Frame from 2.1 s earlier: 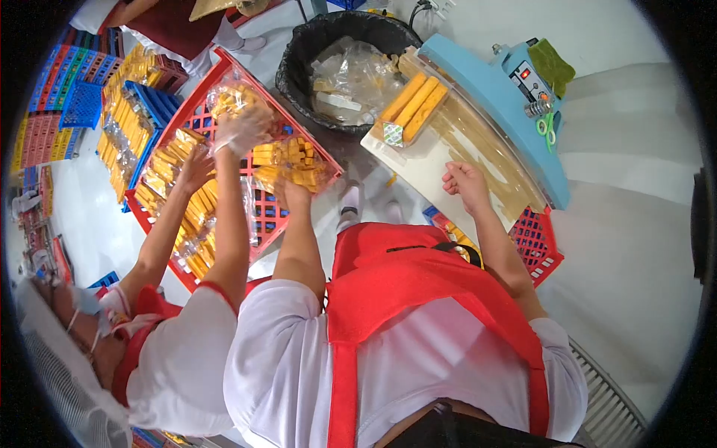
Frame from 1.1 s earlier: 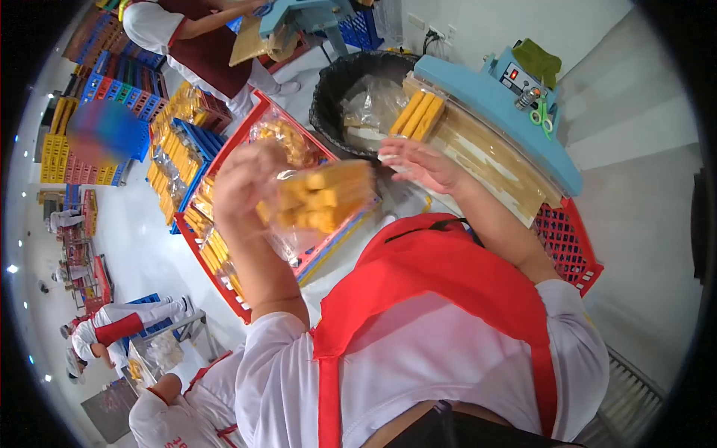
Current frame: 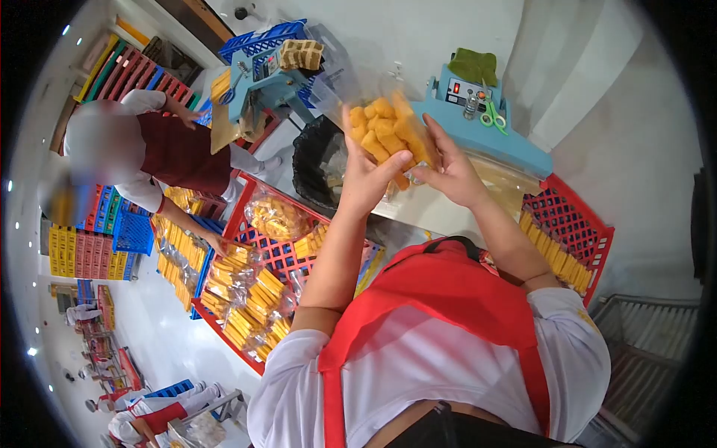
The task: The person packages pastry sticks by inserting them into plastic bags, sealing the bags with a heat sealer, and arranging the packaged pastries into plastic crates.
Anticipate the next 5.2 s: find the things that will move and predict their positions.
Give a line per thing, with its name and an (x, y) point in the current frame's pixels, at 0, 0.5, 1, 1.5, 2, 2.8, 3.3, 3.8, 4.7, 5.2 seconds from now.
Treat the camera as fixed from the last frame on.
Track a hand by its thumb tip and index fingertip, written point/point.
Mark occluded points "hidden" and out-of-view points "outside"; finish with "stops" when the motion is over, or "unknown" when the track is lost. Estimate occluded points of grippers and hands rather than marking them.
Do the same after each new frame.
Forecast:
clear bag of yellow pastry sticks: (388, 134) (443, 172) (449, 145) (444, 150) (449, 175) (455, 187) (454, 215) (456, 219) (460, 214) (450, 179)
left hand: (408, 153)/(350, 108) (448, 194)/(440, 166) (446, 147)/(419, 124) (437, 151)/(428, 119) (437, 164)/(435, 150) (440, 178)/(442, 178) (446, 177)/(435, 168) (458, 187)/(464, 183) (453, 183)/(454, 178) (447, 152)/(439, 145)
right hand: (418, 165)/(425, 117) (453, 198)/(459, 164) (467, 154)/(452, 144) (463, 153)/(464, 126) (462, 164)/(465, 150) (463, 175)/(461, 170) (470, 179)/(474, 166) (472, 182)/(474, 167) (474, 183)/(472, 187) (468, 157)/(465, 156)

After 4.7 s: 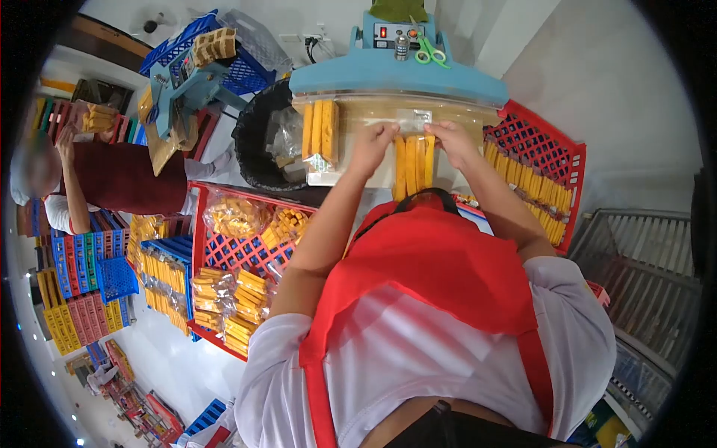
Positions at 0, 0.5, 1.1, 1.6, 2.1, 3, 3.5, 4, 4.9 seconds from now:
clear bag of yellow pastry sticks: (414, 164) (396, 127) (368, 125) (354, 127) (352, 130) (355, 123) stops
clear bag of yellow pastry sticks: (283, 227) (283, 227) (283, 227) (283, 227) (283, 227) (279, 229) (228, 229) (234, 168) (328, 128)
left hand: (399, 133)/(399, 127) (387, 100)/(377, 95) (357, 158)/(354, 138) (344, 161)/(344, 143) (306, 251)/(306, 250) (278, 237)/(276, 236) (180, 240)/(185, 234) (195, 188)/(202, 143) (271, 105)/(305, 78)
right hand: (424, 126)/(423, 132) (412, 100)/(408, 100) (375, 107)/(386, 106) (363, 105)/(375, 106) (368, 105)/(371, 108) (409, 140)/(408, 139) (311, 169)/(307, 173) (276, 151)/(252, 154) (283, 90)/(280, 97)

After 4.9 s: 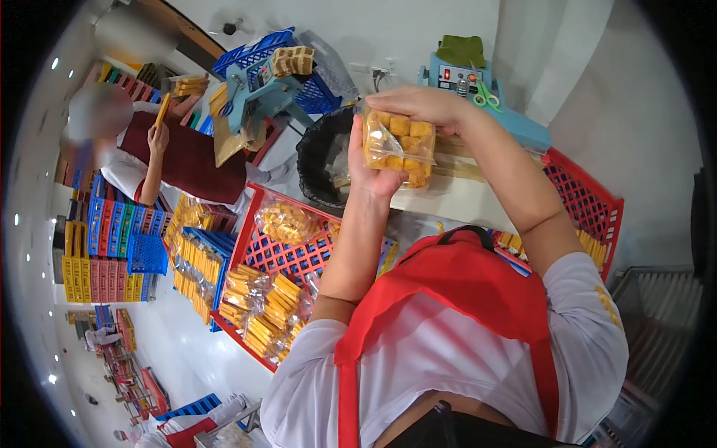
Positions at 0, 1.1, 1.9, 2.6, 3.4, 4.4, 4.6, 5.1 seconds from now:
clear bag of yellow pastry sticks: (400, 146) (475, 150) (475, 169) (475, 189) (480, 188) stops
left hand: (355, 118)/(388, 101) (468, 164)/(461, 143) (464, 157)/(465, 156) (471, 165)/(472, 166) (466, 157)/(465, 153) (483, 167)/(486, 154) (481, 167)/(487, 149) (477, 162)/(481, 160)
right hand: (373, 105)/(365, 112) (486, 169)/(496, 145) (492, 157)/(488, 152) (489, 179)/(488, 175) (495, 155)/(501, 143) (489, 169)/(485, 168) (488, 167)/(485, 170) (490, 162)/(486, 164)

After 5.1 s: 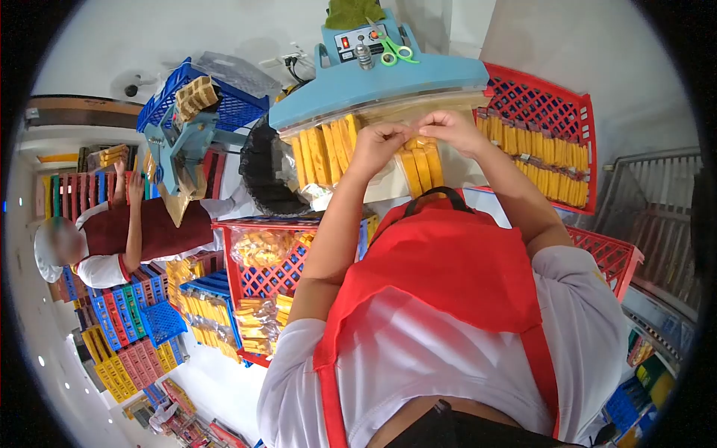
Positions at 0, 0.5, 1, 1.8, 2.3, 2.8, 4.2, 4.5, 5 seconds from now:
clear bag of yellow pastry sticks: (421, 165) (422, 165) (426, 165) (430, 159) (420, 138) (385, 141) (387, 151) (387, 151) (386, 141)
clear bag of yellow pastry sticks: hidden hidden hidden hidden hidden hidden (309, 244) (298, 245) (295, 255)
left hand: (406, 136)/(409, 131) (414, 141)/(416, 134) (417, 137)/(420, 132) (415, 129)/(410, 121) (400, 108)/(392, 107) (383, 184)/(380, 165) (318, 257)/(308, 245) (303, 256)/(300, 257) (297, 265)/(297, 266)
right hand: (421, 128)/(418, 132) (426, 129)/(423, 133) (430, 135)/(424, 135) (427, 114)/(427, 118) (417, 113)/(417, 106) (388, 120)/(392, 113) (429, 116)/(437, 109) (408, 159)/(399, 131) (399, 179)/(377, 160)

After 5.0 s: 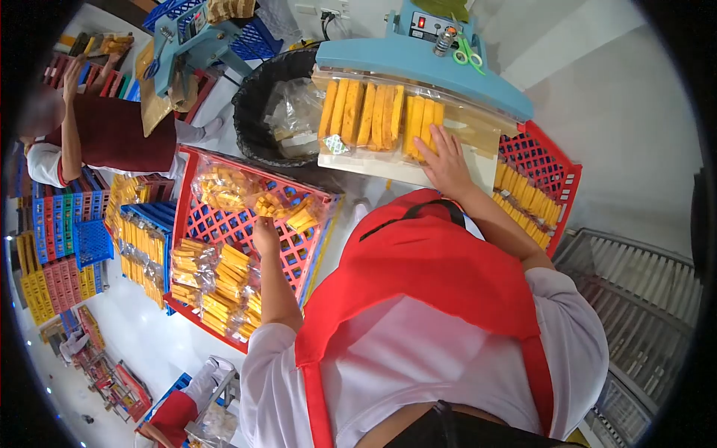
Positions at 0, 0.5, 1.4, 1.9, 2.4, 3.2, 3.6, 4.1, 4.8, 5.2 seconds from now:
clear bag of yellow pastry sticks: (270, 206) (261, 210) (355, 125) (406, 117) (496, 124) (501, 155) (511, 165) (503, 184) (496, 182) (496, 184)
left hand: (269, 217)/(268, 218) (237, 216)/(236, 218) (357, 132)/(285, 66) (356, 93)/(405, 76) (480, 100)/(474, 79) (487, 133)/(488, 132) (503, 153)/(505, 150) (493, 144)/(493, 143) (494, 154)/(496, 148) (496, 150)/(496, 147)
right hand: (425, 166)/(416, 140) (418, 175)/(422, 131) (404, 118)/(381, 68) (434, 64)/(412, 54) (523, 109)/(506, 93) (515, 143)/(509, 143) (523, 157)/(521, 155) (516, 149)/(519, 151) (511, 150)/(511, 130) (509, 156)/(503, 156)

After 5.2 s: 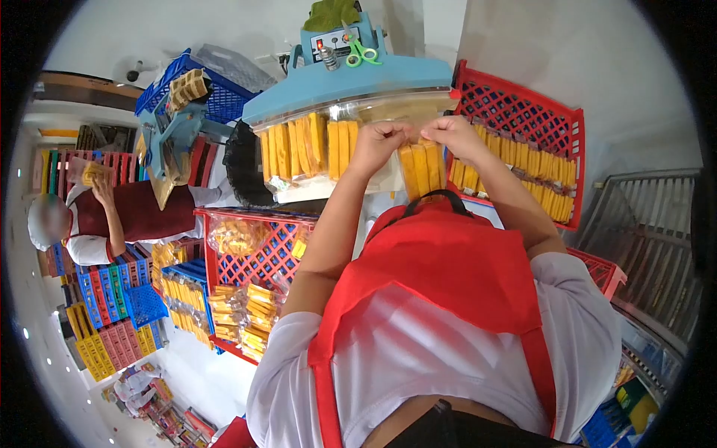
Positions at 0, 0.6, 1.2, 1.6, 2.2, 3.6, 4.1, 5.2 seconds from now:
clear bag of yellow pastry sticks: (342, 148) (342, 148) (342, 148) (347, 146) (346, 141) (336, 201) (290, 222) (411, 146)
clear bag of yellow pastry sticks: (422, 168) (425, 138) (411, 132) (402, 132) (395, 134) (386, 136) (343, 141) (328, 136)
left hand: (406, 134)/(409, 130) (415, 111)/(409, 104) (377, 146)/(371, 142) (332, 176)/(347, 180) (338, 168)/(347, 165) (326, 229)/(324, 212) (288, 256)/(285, 235) (371, 139)/(387, 130)
right hand: (424, 133)/(421, 136) (433, 101)/(431, 104) (417, 108)/(424, 103) (408, 109)/(414, 103) (401, 109)/(406, 105) (392, 110)/(395, 106) (349, 115)/(356, 109) (433, 95)/(421, 85)

